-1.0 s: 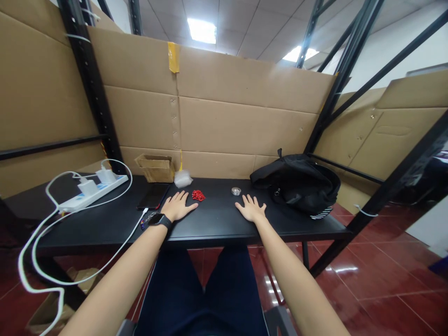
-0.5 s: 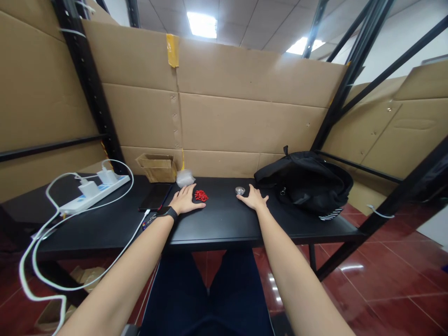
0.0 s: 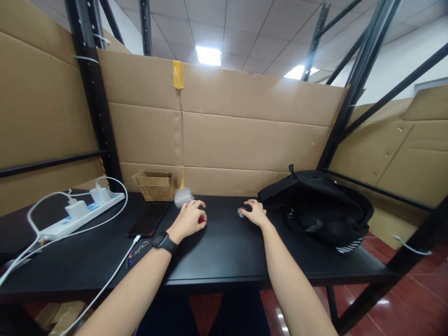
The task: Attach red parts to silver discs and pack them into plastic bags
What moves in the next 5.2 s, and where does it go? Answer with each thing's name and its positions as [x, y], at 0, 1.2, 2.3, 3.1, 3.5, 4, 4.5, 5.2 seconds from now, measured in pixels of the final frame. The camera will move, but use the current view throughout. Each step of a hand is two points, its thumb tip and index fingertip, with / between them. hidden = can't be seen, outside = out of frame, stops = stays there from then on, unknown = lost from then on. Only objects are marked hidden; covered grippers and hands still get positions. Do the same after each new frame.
silver disc: [241, 212] [242, 211] [223, 205] [212, 210] [215, 208] [212, 216] [225, 222] [225, 222]
small red part: hidden hidden [212, 209] [210, 208] [215, 208] [217, 213] [227, 218] [227, 218]
left hand: [204, 222]/[205, 222] [208, 226]/[206, 229] [212, 208]/[212, 210] [210, 210]/[211, 210] [212, 210]/[213, 210] [217, 220]/[217, 213] [197, 220]/[197, 219] [197, 219]/[195, 221]
right hand: [240, 210]/[243, 204] [241, 216]/[242, 208] [222, 213]/[223, 200] [211, 219]/[213, 203] [217, 208]/[215, 213] [220, 210]/[220, 214] [229, 214]/[230, 217] [241, 214]/[240, 209]

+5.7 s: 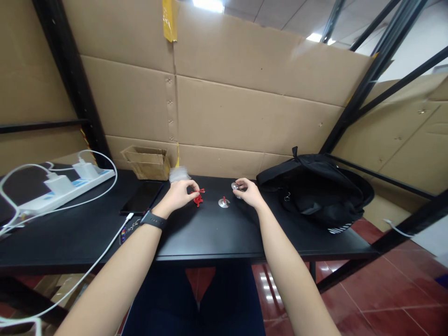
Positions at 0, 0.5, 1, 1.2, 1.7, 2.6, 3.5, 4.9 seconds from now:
silver disc: [235, 187] [217, 188] [216, 187] [215, 187] [215, 188] [216, 189] [216, 188] [212, 188]
small red part: [202, 190] [210, 189] [214, 187] [215, 188] [215, 188] [215, 189] [216, 191] [211, 188]
left hand: [199, 193]/[198, 193] [209, 189]/[208, 189] [212, 187]/[213, 187] [212, 187]/[213, 187] [213, 189]/[213, 190] [215, 190]/[215, 191] [213, 192]/[216, 191] [208, 190]/[209, 183]
right hand: [234, 191]/[235, 184] [218, 197]/[220, 181] [218, 198]/[220, 180] [219, 198]/[221, 180] [219, 199]/[221, 181] [218, 200]/[219, 182] [219, 196]/[221, 181] [214, 194]/[215, 190]

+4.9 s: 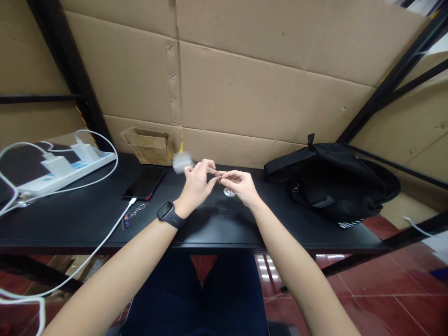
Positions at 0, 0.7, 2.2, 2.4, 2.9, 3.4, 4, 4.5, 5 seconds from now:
silver disc: [230, 191] [230, 191] [230, 191] [230, 191] [230, 191] [231, 193] [221, 178] stops
silver disc: [219, 176] [221, 185] [220, 203] [219, 203] [219, 203] [217, 195] [217, 178] stops
small red part: hidden hidden hidden [230, 189] [230, 189] [232, 190] [222, 180] stops
small red part: [218, 175] hidden [219, 197] [219, 200] [219, 200] [217, 190] [215, 178] hidden hidden
left hand: [214, 178]/[216, 170] [221, 179]/[223, 181] [220, 202]/[221, 197] [202, 185]/[209, 186] [213, 201]/[223, 198] [219, 191]/[216, 197] [215, 176]/[215, 179] stops
right hand: [222, 183]/[222, 178] [220, 181]/[219, 183] [222, 198]/[221, 197] [229, 183]/[226, 187] [241, 186]/[237, 176] [231, 191]/[232, 193] [222, 176]/[223, 177] [221, 178]/[220, 170] [219, 185]/[219, 171]

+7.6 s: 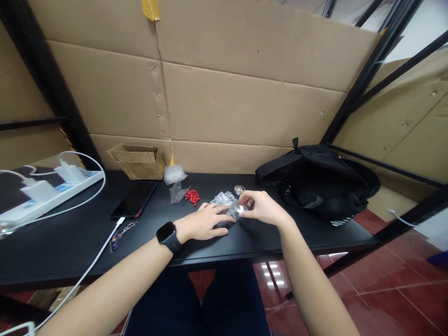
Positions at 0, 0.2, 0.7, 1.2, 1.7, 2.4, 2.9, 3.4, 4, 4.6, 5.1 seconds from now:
silver disc: [244, 206] [250, 215] [244, 216] [229, 214] [220, 207] hidden hidden hidden hidden hidden hidden
silver disc: [243, 207] [249, 215] [242, 216] [227, 214] [218, 207] hidden hidden hidden hidden hidden hidden
clear plastic bag: [228, 207] [234, 211] [234, 213] [231, 218] [222, 218] [220, 204] [219, 207] [219, 205] [215, 191] [209, 175] [202, 174]
left hand: [228, 232]/[237, 221] [232, 236]/[240, 225] [229, 239]/[239, 227] [226, 237]/[238, 234] [209, 220]/[217, 212] [210, 207]/[212, 197] [212, 208]/[216, 201] [209, 205]/[214, 206] [207, 188]/[209, 189] [173, 176]/[172, 171] [172, 191]/[172, 184]
right hand: [242, 215]/[240, 204] [247, 228]/[245, 217] [242, 224]/[237, 218] [232, 214]/[230, 202] [235, 206]/[228, 203] [230, 206]/[226, 198] [231, 207]/[224, 201] [225, 209]/[224, 207] [219, 188]/[219, 193] [213, 177]/[214, 179] [205, 174]/[211, 171]

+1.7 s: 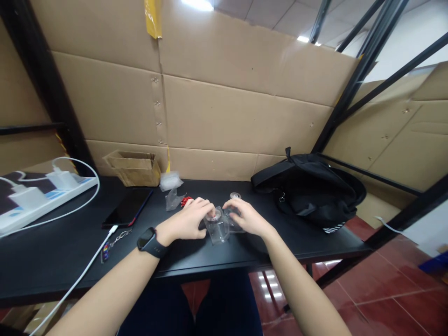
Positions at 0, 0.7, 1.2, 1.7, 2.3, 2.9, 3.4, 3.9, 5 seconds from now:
clear plastic bag: [218, 226] [216, 211] [214, 214] [215, 212] [211, 199] [205, 182] [198, 181] stops
clear plastic bag: [232, 220] [232, 220] [232, 220] [232, 220] [232, 220] [232, 220] [232, 220] [232, 220] [224, 206]
clear plastic bag: [173, 200] [173, 200] [173, 200] [173, 200] [173, 200] [173, 200] [173, 200] [189, 186] [219, 191]
left hand: [205, 228]/[213, 220] [205, 214]/[208, 205] [208, 215]/[212, 208] [205, 213]/[210, 214] [204, 195]/[205, 196] [169, 184]/[169, 179] [168, 198]/[168, 191] [179, 186]/[178, 178] [189, 188]/[190, 189]
right hand: [231, 213]/[224, 211] [226, 214]/[222, 206] [227, 215]/[220, 209] [220, 216]/[219, 215] [215, 196]/[215, 201] [209, 185]/[211, 186] [202, 181]/[208, 178] [237, 188]/[237, 187] [231, 220]/[224, 218]

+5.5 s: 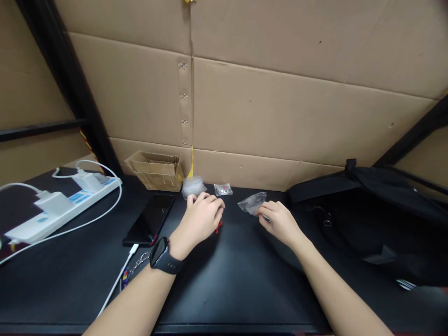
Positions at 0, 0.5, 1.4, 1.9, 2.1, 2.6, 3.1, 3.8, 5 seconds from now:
silver disc: [267, 214] [267, 214] [269, 221] [269, 217] [263, 212] [247, 220] [246, 221] [247, 221] [246, 241]
small red part: hidden hidden hidden [232, 226] [237, 219] [241, 218] [243, 219] [244, 220] [246, 234]
left hand: [222, 209]/[223, 212] [210, 215]/[218, 215] [211, 230]/[209, 233] [232, 226]/[228, 228] [237, 224]/[235, 221] [240, 218]/[241, 219] [243, 220]/[243, 222] [242, 219]/[243, 221] [247, 237]/[247, 236]
right hand: [261, 214]/[256, 217] [266, 216]/[261, 202] [274, 232]/[268, 214] [273, 227]/[267, 211] [265, 224]/[261, 207] [243, 234]/[248, 211] [243, 235]/[247, 211] [244, 233]/[250, 223] [249, 231]/[250, 236]

